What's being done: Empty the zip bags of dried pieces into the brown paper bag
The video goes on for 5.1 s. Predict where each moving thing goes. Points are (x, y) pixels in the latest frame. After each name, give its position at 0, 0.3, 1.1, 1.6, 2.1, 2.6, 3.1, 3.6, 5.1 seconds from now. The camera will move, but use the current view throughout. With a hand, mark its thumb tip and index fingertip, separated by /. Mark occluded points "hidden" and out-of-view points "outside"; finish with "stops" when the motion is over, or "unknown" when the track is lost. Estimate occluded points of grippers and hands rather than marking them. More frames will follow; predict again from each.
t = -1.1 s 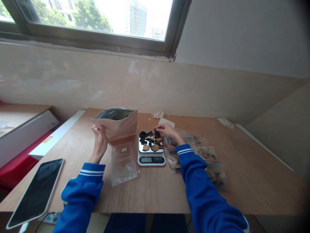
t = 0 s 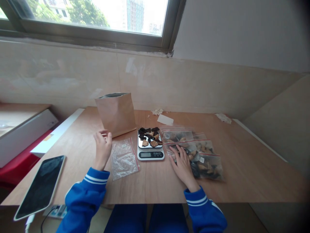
filled zip bag of dried pieces: (183, 152) (186, 146) (186, 143) stops
filled zip bag of dried pieces: (208, 167) (209, 161) (207, 159) stops
filled zip bag of dried pieces: (178, 135) (182, 131) (184, 129) stops
small dark dried piece: hidden hidden hidden hidden (141, 136) (141, 124) (119, 95) hidden hidden
tan dried piece: hidden hidden hidden hidden hidden (143, 142) (143, 142) (143, 142) (123, 89)
left hand: (110, 133)/(107, 132) (128, 151)/(126, 154) (129, 149)/(128, 153) (128, 149)/(127, 153) (128, 149)/(128, 153) (128, 149)/(128, 153) (128, 149)/(128, 153) (128, 149)/(128, 152) (125, 146)/(124, 145)
right hand: (171, 156)/(170, 148) (175, 149)/(175, 142) (144, 138)/(145, 136) (142, 134)/(141, 134) (142, 137)/(141, 136) (140, 122)/(139, 123) (119, 93)/(120, 94) (131, 97)/(127, 98) (121, 90)/(126, 90)

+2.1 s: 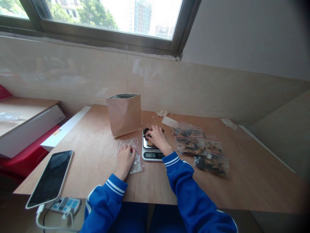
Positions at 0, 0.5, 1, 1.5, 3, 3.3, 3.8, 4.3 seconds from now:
small dark dried piece: (147, 137) (147, 124) (129, 94) hidden hidden hidden hidden hidden
tan dried piece: hidden (149, 142) (149, 142) (149, 142) (133, 89) (123, 91) hidden hidden
left hand: (133, 148)/(133, 152) (133, 148)/(133, 152) (133, 148)/(133, 152) (133, 148)/(132, 151) (130, 145)/(129, 144) (135, 136)/(136, 133) (138, 132)/(139, 130) (139, 140)/(140, 140)
right hand: (147, 137)/(147, 136) (147, 122)/(145, 123) (129, 93)/(129, 94) (140, 97)/(136, 98) (132, 90)/(135, 90) (122, 92)/(125, 91) (126, 96)/(127, 99) (171, 130)/(167, 131)

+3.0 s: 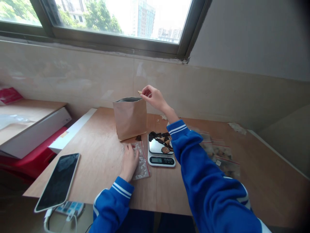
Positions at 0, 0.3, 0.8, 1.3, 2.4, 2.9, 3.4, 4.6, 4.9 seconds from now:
clear zip bag with red seal: (137, 162) (137, 162) (137, 162) (137, 162) (149, 159) (147, 157) (146, 147) (148, 152) (147, 151)
tan dried piece: (140, 93) (130, 94) hidden hidden hidden hidden hidden hidden hidden
left hand: (136, 148)/(135, 147) (141, 139)/(141, 136) (145, 136)/(146, 134) (145, 144)/(146, 143) (154, 168)/(152, 169) (142, 151)/(137, 156) (138, 139)/(138, 147) (142, 144)/(143, 154) (141, 142)/(140, 153)
right hand: (139, 94)/(143, 94) (129, 96)/(132, 95) (133, 100)/(133, 102) (179, 135)/(174, 136) (154, 176)/(150, 173) (172, 169)/(168, 162) (163, 149)/(166, 139) (150, 140)/(149, 139) (171, 139)/(165, 137)

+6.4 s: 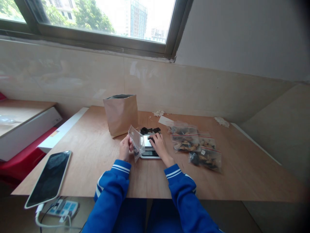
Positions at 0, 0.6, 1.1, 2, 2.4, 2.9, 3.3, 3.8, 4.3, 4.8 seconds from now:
clear zip bag with red seal: (136, 143) (137, 144) (135, 142) (135, 142) (133, 144) (131, 143) (132, 143) (133, 148) (127, 141) (145, 146)
bunch of dark dried pieces: (151, 134) (139, 136) (146, 132) (139, 132) (133, 139) (131, 141) (131, 141) (134, 154) (126, 140) (144, 152)
left hand: (130, 134)/(130, 143) (132, 135)/(132, 143) (129, 134)/(129, 143) (129, 135)/(130, 143) (129, 136)/(130, 145) (124, 135)/(125, 144) (124, 136)/(125, 145) (127, 137)/(128, 147) (116, 138)/(120, 147) (127, 139)/(129, 135)
right hand: (151, 140)/(149, 138) (139, 131)/(138, 130) (145, 131)/(143, 126) (136, 132)/(132, 129) (137, 137)/(129, 133) (151, 130)/(148, 123) (157, 134)/(151, 132) (130, 137)/(124, 136) (130, 150)/(135, 137) (156, 142)/(148, 142)

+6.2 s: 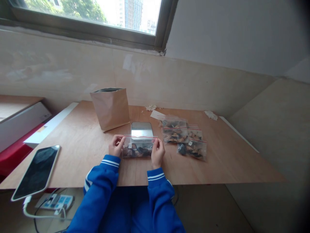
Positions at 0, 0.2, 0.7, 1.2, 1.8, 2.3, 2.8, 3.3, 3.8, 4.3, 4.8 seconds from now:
bunch of dark dried pieces: (138, 151) (138, 152) (137, 152) (137, 152) (137, 153) (136, 154) (131, 155) (133, 155) (136, 155) (138, 155) (139, 156)
left hand: (126, 138)/(124, 138) (125, 137)/(123, 138) (127, 139)/(125, 140) (129, 139)/(127, 140) (129, 140)/(128, 139) (132, 142)/(130, 140) (132, 145)/(131, 144) (133, 147)/(133, 146) (131, 143)/(132, 143) (126, 140)/(130, 142) unknown
right hand: (157, 140)/(154, 140) (157, 140)/(153, 141) (153, 140)/(151, 140) (151, 139)/(149, 140) (150, 139)/(148, 140) (145, 141)/(145, 141) (135, 145)/(133, 144) (138, 143)/(135, 146) (138, 143)/(138, 146) (146, 144)/(145, 147) (155, 144)/(156, 147)

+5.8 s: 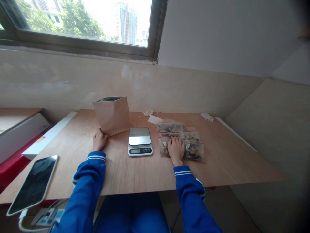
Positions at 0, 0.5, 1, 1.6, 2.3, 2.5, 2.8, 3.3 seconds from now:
clear zip bag with red seal: (172, 148) (172, 145) (171, 144) (172, 145) (171, 144) (172, 144) (169, 140) (120, 144)
bunch of dark dried pieces: (166, 151) (164, 148) (164, 148) (165, 148) (164, 148) (165, 148) (166, 144) (122, 148)
left hand: (109, 132)/(103, 128) (108, 135)/(105, 131) (107, 137)/(98, 130) (128, 144)/(130, 136) (131, 149)/(133, 139) (131, 152)/(133, 140) (136, 157)/(133, 141) (120, 151)/(124, 154)
right hand: (172, 140)/(172, 136) (172, 139)/(171, 137) (173, 139)/(171, 137) (171, 138)/(171, 137) (171, 138)/(170, 137) (168, 137)/(169, 136) (169, 133)/(169, 135) (118, 137)/(121, 138)

